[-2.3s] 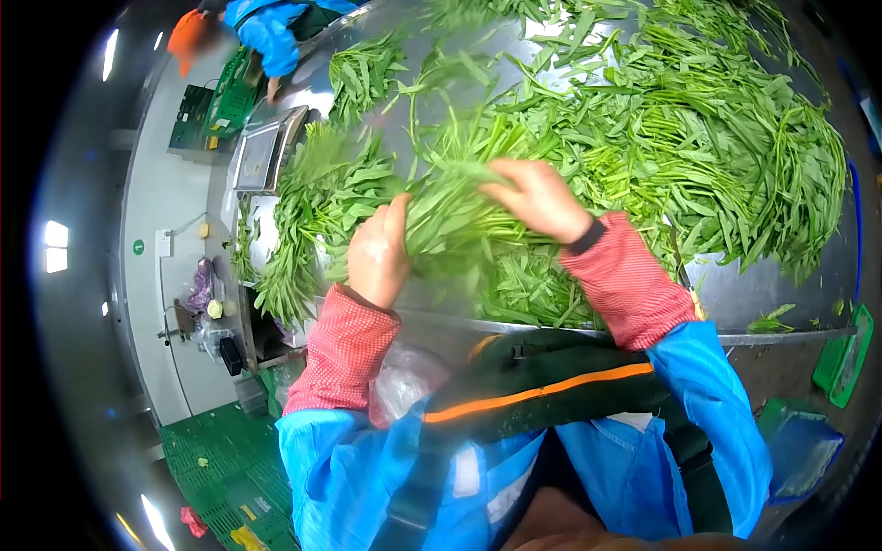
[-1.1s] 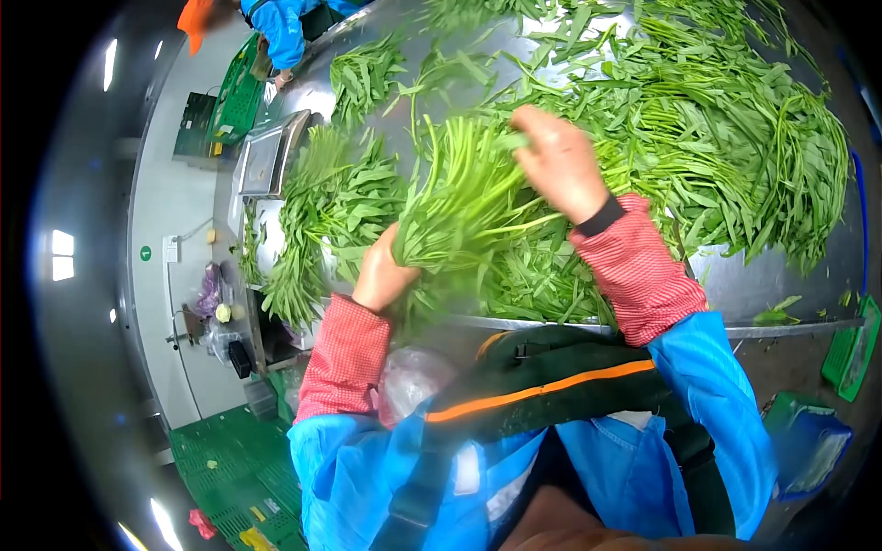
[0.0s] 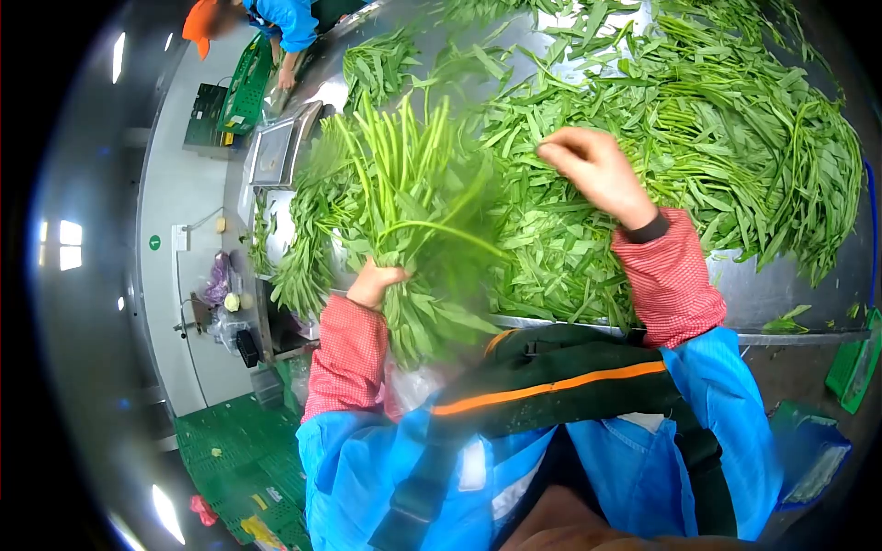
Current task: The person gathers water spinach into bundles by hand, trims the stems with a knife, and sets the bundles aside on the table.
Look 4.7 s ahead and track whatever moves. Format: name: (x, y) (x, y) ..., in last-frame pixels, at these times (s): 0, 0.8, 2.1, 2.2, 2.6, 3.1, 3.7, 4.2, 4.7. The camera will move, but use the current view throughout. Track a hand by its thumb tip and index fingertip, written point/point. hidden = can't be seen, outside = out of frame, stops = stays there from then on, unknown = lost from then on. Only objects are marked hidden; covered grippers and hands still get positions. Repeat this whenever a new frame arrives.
water spinach bunch: (411, 227) (392, 238) (411, 231) (415, 225) (509, 201) (529, 212) (504, 197) (466, 204) (497, 136)
left hand: (407, 270)/(413, 243) (378, 280)/(397, 254) (403, 250)/(414, 234) (407, 245)/(418, 225) (480, 262)/(467, 207) (493, 249)/(456, 179) (537, 220)/(478, 169) (511, 213)/(507, 190) (500, 272)/(475, 219)
right hand: (539, 163)/(542, 142) (535, 177)/(539, 181) (533, 200)/(528, 183) (514, 189)/(508, 194) (555, 136)/(511, 140) (571, 130)/(534, 135) (542, 122)/(497, 138) (476, 227)/(465, 154) (597, 23)/outside

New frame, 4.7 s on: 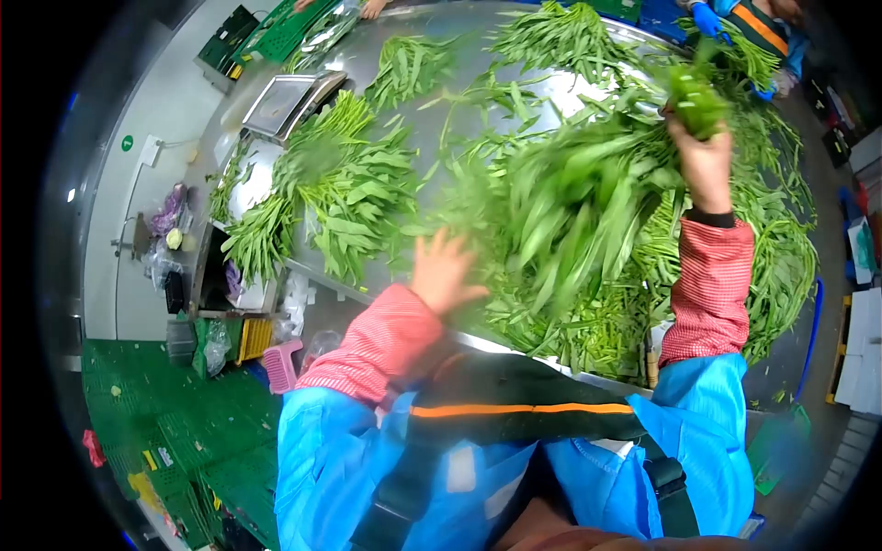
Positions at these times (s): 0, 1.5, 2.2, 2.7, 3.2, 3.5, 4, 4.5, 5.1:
water spinach bunch: (613, 172) (291, 146) (259, 91) (281, 98) (288, 123) stops
knife with a wooden handle: (652, 351) (652, 351) (652, 351) (652, 351) (652, 351) (651, 342) (627, 322) hidden hidden
heap of loose leaves and stem trimmings: (572, 317) (572, 317) (572, 317) (572, 317) (572, 317) (541, 268) (536, 263) (538, 231) (570, 218)
left hand: (488, 289)/(482, 234) (292, 147)/(293, 138) (258, 97)/(255, 89) (296, 95)/(277, 81) (423, 174)/(421, 149) (464, 197)/(448, 174) (501, 175)/(488, 150) (531, 211)/(542, 213) (604, 181)/(618, 190)
right hand: (667, 122)/(677, 87) (400, 46)/(396, 62) (412, 127)/(415, 131) (412, 166)/(417, 165) (583, 268)/(591, 265) (654, 361)/(659, 357) (610, 329)/(640, 327) (556, 249)/(581, 250) (626, 241)/(646, 231)

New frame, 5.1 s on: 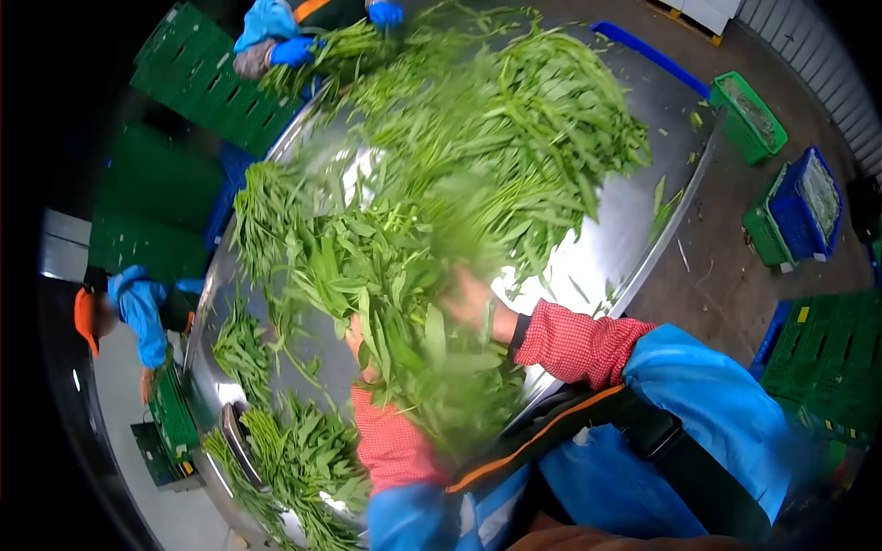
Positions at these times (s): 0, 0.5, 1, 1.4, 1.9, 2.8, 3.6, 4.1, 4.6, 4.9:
water spinach bunch: hidden hidden hidden hidden hidden hidden (511, 164) (453, 172) (449, 177) (426, 168)
knife with a wooden handle: hidden hidden hidden (675, 52) (660, 204) stops
heap of loose leaves and stem trimmings: (413, 310) (579, 84) (649, 59) (634, 62) stops
left hand: (363, 304)/(378, 291) (618, 20)/(607, 28) outside (685, 98)/(685, 111) (659, 210)/(655, 214) (570, 280)/(563, 276) (495, 236)/(496, 227) (490, 250)/(493, 237) (475, 233)/(479, 222) (468, 242)/(474, 226)
right hand: (432, 299)/(439, 261) (662, 58)/(655, 49) (691, 44)/(690, 56) (683, 61)/(681, 59) (662, 187)/(658, 180) (523, 110)/(514, 94) (519, 156)/(484, 107) (461, 165)/(442, 143) (463, 167)/(436, 149) (456, 151)/(428, 131)

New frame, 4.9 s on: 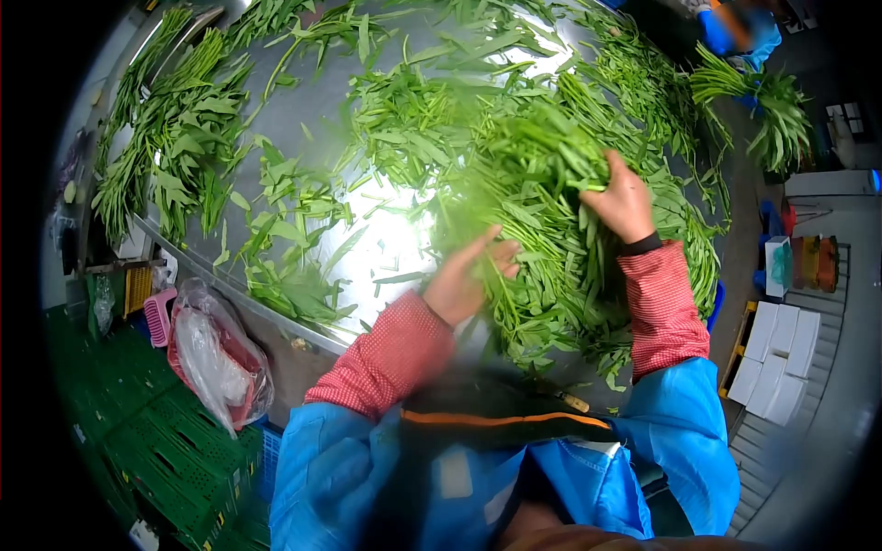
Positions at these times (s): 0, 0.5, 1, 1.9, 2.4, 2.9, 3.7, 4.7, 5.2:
water spinach bunch: (558, 158) (568, 242) (553, 200) (638, 200) (671, 212) (676, 239) (653, 382) (328, 220) (322, 223)
knife with a wooden handle: (562, 397) (562, 397) (562, 397) (562, 397) (562, 397) (562, 397) (562, 397) (509, 391) (447, 306)
left hand: (483, 233)/(501, 228) (516, 203)/(539, 201) (559, 211)/(552, 190) (577, 188)/(557, 151) (540, 154)/(539, 166) (588, 238)/(596, 190) (657, 397)/(709, 282) (366, 258)/(357, 223) (368, 260)/(357, 225)
right hand: (584, 192)/(602, 154) (539, 273)/(552, 222) (549, 168)/(560, 146) (655, 165)/(652, 140) (697, 183)/(696, 157) (694, 213)/(703, 179) (703, 349)/(720, 276) (531, 386)/(530, 378) (450, 321)/(465, 301)

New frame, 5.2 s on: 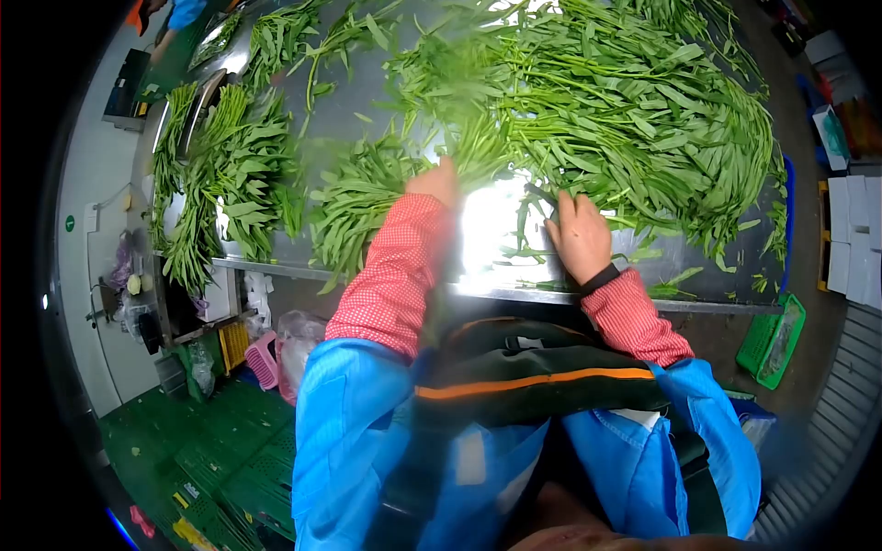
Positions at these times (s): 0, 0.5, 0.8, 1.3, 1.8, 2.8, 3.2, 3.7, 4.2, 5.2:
water spinach bunch: (407, 182) (397, 179) (398, 178) (396, 176) (394, 184) (435, 185) (452, 174) (407, 176) (411, 191) (419, 226)
knife with a wooden handle: (549, 204) (577, 232) (538, 189) (488, 168) (579, 232) (629, 237) stops
left hand: (461, 197)/(440, 171) (458, 193)/(440, 169) (460, 194)/(439, 168) (466, 196)/(440, 169) (468, 192)/(439, 170) (404, 111)/(388, 96) (480, 240)/(455, 203) (375, 229)/(334, 172) (370, 235)/(342, 198) (375, 250)/(359, 220)
right hand: (556, 222)/(563, 196) (578, 249)/(584, 231) (541, 220)/(543, 203) (505, 189)/(506, 184) (577, 250)/(578, 249) (425, 202)/(412, 165) (452, 182)/(439, 168) (479, 212)/(465, 199) (471, 174)/(468, 151) (475, 150)/(462, 120)

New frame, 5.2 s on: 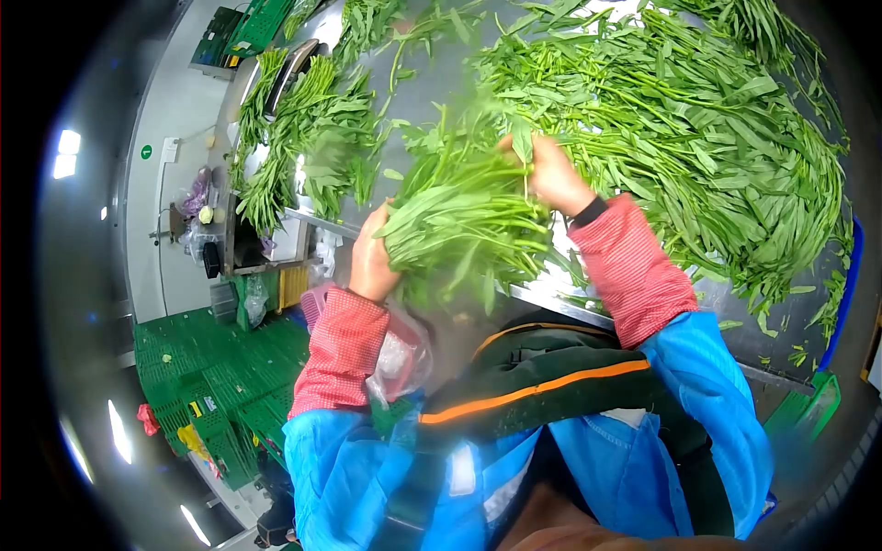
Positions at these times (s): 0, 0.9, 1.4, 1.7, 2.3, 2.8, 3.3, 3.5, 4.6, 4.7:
water spinach bunch: (458, 220) (472, 240) (443, 232) (430, 238) (455, 252) (460, 202) (404, 138) (388, 138) (401, 159) (395, 158)
left hand: (415, 234)/(406, 206) (414, 257)/(402, 219) (403, 250)/(408, 231) (403, 269)/(406, 246) (417, 296)/(424, 273) (422, 239)/(422, 206) (346, 171)/(342, 139) (337, 170)/(334, 139) (351, 184)/(346, 156) (352, 182)/(344, 158)
right hand: (523, 158)/(515, 129) (510, 176)/(499, 154) (503, 237)/(490, 208) (588, 141)/(578, 132) (565, 144)/(559, 107) (536, 145)/(527, 131) (577, 83)/(580, 112) (496, 124)/(506, 107) (560, 103)/(564, 105) (583, 105)/(583, 105)

